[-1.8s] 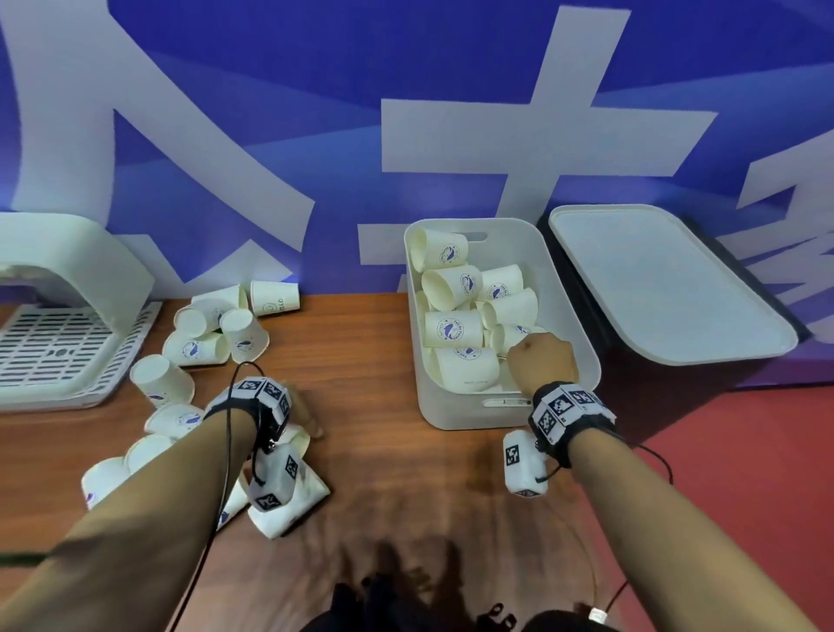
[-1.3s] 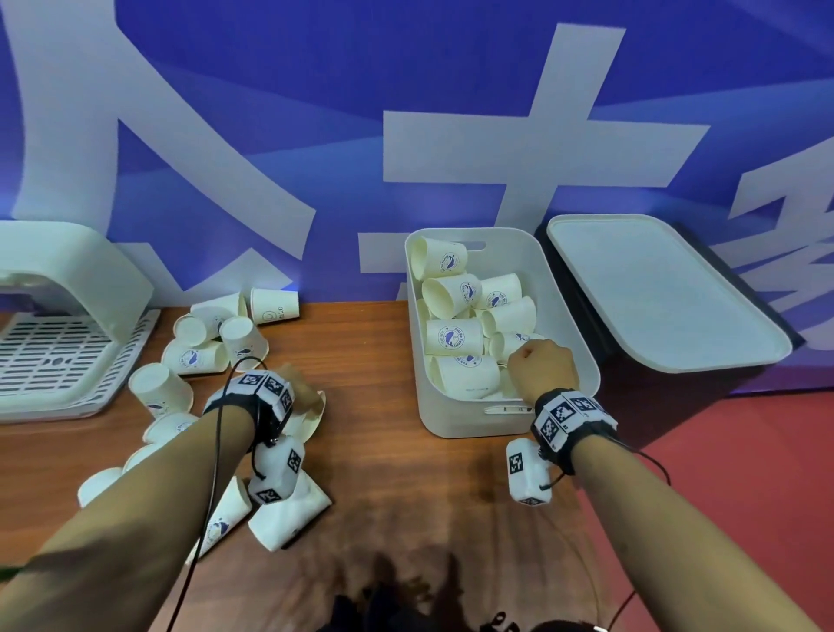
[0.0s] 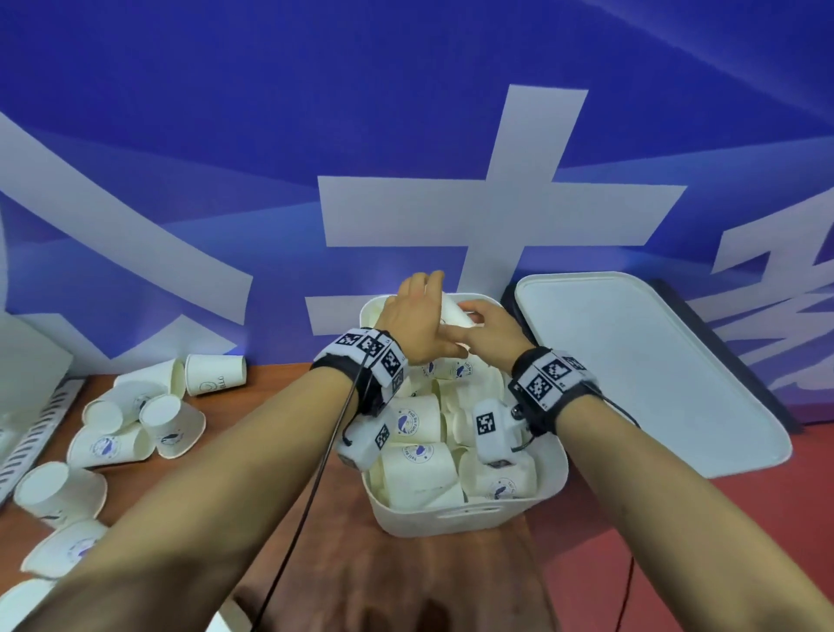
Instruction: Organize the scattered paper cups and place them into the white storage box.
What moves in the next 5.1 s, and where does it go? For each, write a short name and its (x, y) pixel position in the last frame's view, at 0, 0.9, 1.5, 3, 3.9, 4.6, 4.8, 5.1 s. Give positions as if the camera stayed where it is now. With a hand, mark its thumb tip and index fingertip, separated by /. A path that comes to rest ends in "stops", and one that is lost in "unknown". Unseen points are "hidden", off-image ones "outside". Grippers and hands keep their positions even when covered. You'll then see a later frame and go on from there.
white paper cup with round line logo: (453, 314) (445, 331) (458, 330) stops
white paper cup with blue logo: (173, 425) (173, 425) (173, 425) (294, 319) (442, 343) (447, 365) stops
left hand: (469, 348)/(439, 273) (409, 386)/(423, 317) (315, 368)/(298, 336) (305, 331)/(283, 301) (413, 383)/(403, 315) (413, 371)/(401, 323) stops
right hand: (435, 324)/(452, 307) (472, 346)/(464, 295) (399, 331)/(407, 293) (294, 356)/(298, 303) (431, 360)/(447, 320) (445, 383)/(442, 318) (430, 386)/(443, 323) (432, 377)/(443, 312)

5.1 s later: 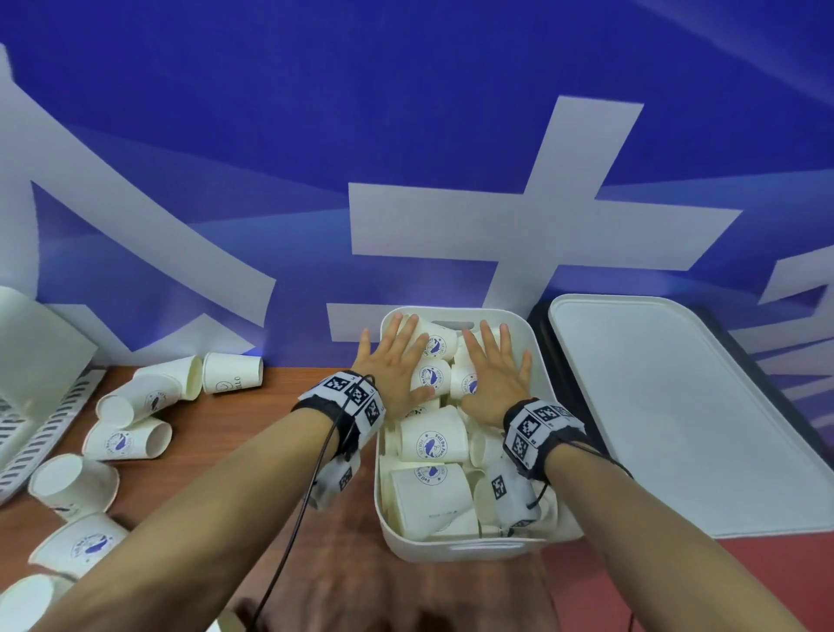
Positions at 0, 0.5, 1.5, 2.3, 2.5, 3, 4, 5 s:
white paper cup with blue logo: (464, 381) (463, 392) (462, 423) hidden hidden hidden hidden hidden
white paper cup: outside outside (225, 612) (491, 396) (482, 385) (477, 378) stops
left hand: (435, 387)/(424, 332) (365, 386)/(337, 329) (184, 590)/(183, 567) (469, 374)/(454, 369) (455, 427)/(452, 379) (437, 425)/(433, 375) (217, 420)/(195, 398) (100, 455)/(67, 438)
right hand: (452, 395)/(467, 328) (423, 373)/(421, 325) (220, 625)/(219, 590) (517, 389)/(508, 367) (512, 395)/(506, 373) (488, 396)/(509, 357) (292, 407)/(312, 368) (209, 419)/(224, 387)

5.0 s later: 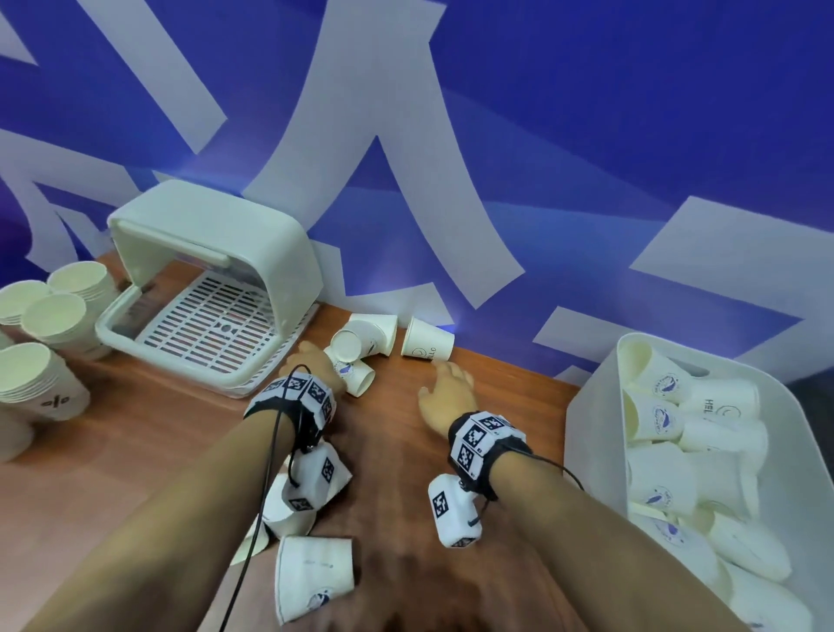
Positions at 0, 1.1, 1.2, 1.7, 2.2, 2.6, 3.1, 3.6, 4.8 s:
white paper cup with blue logo: hidden (775, 539) (761, 540) (741, 497) (745, 498) (744, 496) (760, 496) (775, 502) (743, 492)
left hand: (332, 386)/(308, 362) (739, 552)/(718, 463) (709, 559)/(702, 464) (717, 561)/(674, 453) (708, 552)/(669, 453) (712, 539)/(668, 446) (706, 528)/(663, 446) (704, 518)/(661, 446) (700, 511)/(676, 442)
right hand: (427, 386)/(436, 358) (741, 546)/(764, 483) (735, 550)/(750, 487) (744, 553)/(761, 468) (746, 556)/(768, 475) (753, 537)/(771, 475) (769, 536)/(753, 475) (777, 517)/(805, 493) (763, 519)/(792, 488)

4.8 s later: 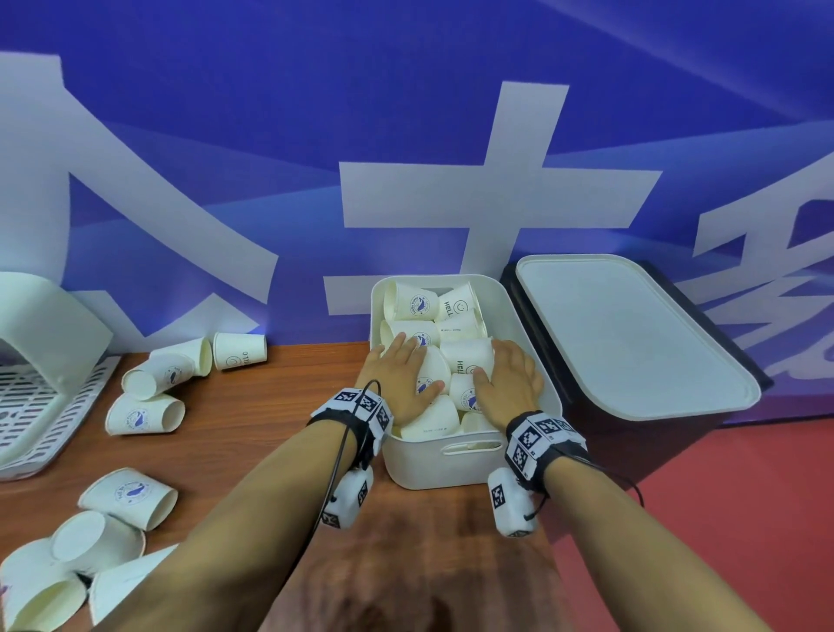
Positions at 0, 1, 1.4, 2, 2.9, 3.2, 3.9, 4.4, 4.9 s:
white paper cup with blue logo: (128, 498) (128, 498) (128, 498) (170, 452) (479, 375) (473, 395) (468, 379) hidden hidden
left hand: (438, 379)/(422, 341) (146, 454)/(97, 431) (156, 478)/(109, 446) (190, 448)/(163, 416) (457, 367)/(452, 360) (446, 405)/(437, 379) (451, 401)/(438, 363) (380, 355)/(374, 330) (106, 452)/(70, 434)
right hand: (480, 367)/(496, 340) (223, 404)/(229, 379) (186, 425)/(193, 406) (232, 435)/(231, 395) (471, 392)/(479, 341) (488, 411)/(469, 381) (469, 389)/(473, 352) (396, 354)/(415, 321) (143, 477)/(153, 431)

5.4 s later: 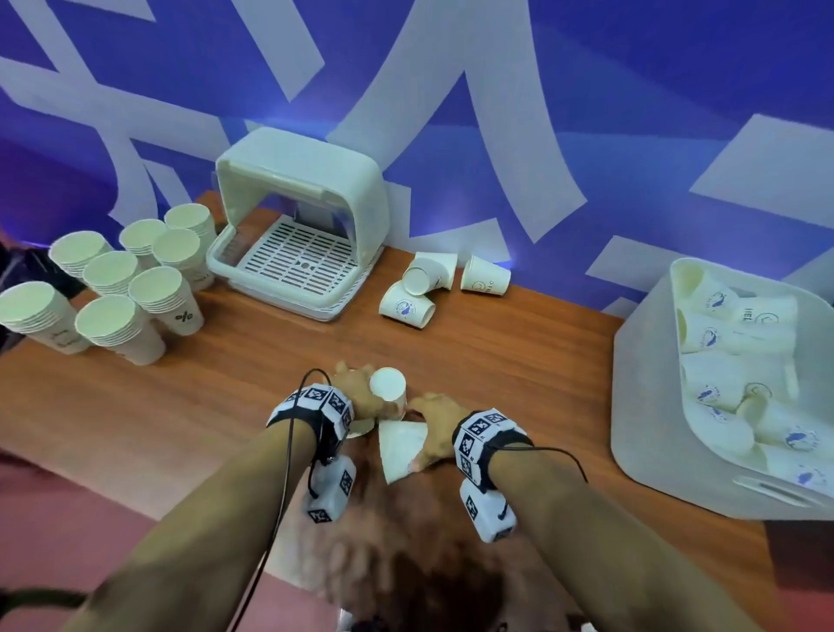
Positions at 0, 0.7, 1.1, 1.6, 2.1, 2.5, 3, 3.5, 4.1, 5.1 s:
white paper cup with blue logo: (401, 448) (597, 333) (755, 299) (772, 300) (768, 313) (789, 301) (772, 309) (750, 315) (764, 308) (791, 307)
white paper cup with blue logo: (388, 391) (524, 361) (587, 330) (738, 238) (787, 262) (765, 282) (750, 297) (725, 307) (742, 304) (727, 302)
left hand: (398, 408)/(374, 375) (532, 372)/(504, 343) (593, 345)/(567, 314) (744, 253)/(716, 225) (785, 274)/(781, 231) (752, 294)/(725, 262) (742, 313)/(764, 276) (732, 327)/(732, 284) (748, 320)/(759, 279) (636, 278)/(621, 236)
right hand: (412, 469)/(409, 414) (592, 352)/(616, 308) (742, 311)/(779, 293) (787, 301)/(793, 277) (792, 322)/(768, 282) (804, 308)/(801, 270) (792, 294)/(783, 288) (763, 308)/(762, 287) (780, 299)/(771, 273) (683, 281)/(688, 249)

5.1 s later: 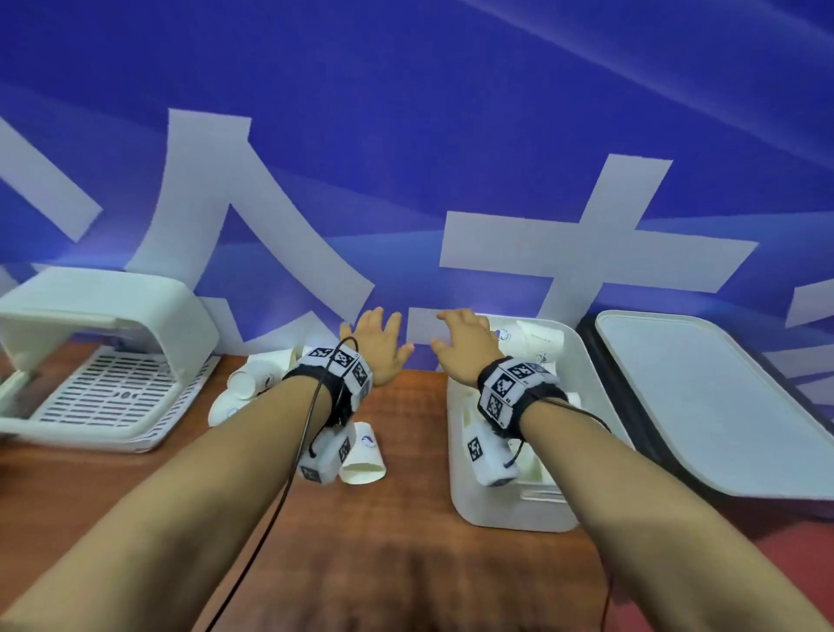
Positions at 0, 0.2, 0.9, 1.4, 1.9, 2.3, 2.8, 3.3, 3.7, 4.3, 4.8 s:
white paper cup with blue logo: (362, 455) (362, 455) (351, 456) (364, 432) (406, 355) (527, 371) (554, 367) (544, 364) (529, 355) (535, 365) (529, 376)
white paper cup with blue logo: (253, 378) (253, 374) (255, 362) (257, 353) (372, 309) (491, 328) (517, 375) (516, 372) (515, 374) (512, 380) (501, 384)
left hand: (410, 341)/(396, 310) (355, 353)/(342, 327) (276, 382)/(256, 352) (274, 377)/(266, 352) (370, 326)/(353, 301) (490, 348)/(475, 308) (503, 391)/(511, 350) (527, 401)/(511, 329) (533, 406)/(507, 330) (531, 412)/(503, 337) (499, 397)/(496, 339)
right hand: (437, 337)/(441, 311) (377, 367)/(383, 337) (330, 440)/(363, 414) (351, 408)/(367, 404) (426, 323)/(415, 336) (541, 350)/(554, 338) (569, 345)/(582, 340) (561, 334)/(585, 319) (531, 352)/(534, 326) (530, 359)/(548, 334) (528, 376)/(544, 350)

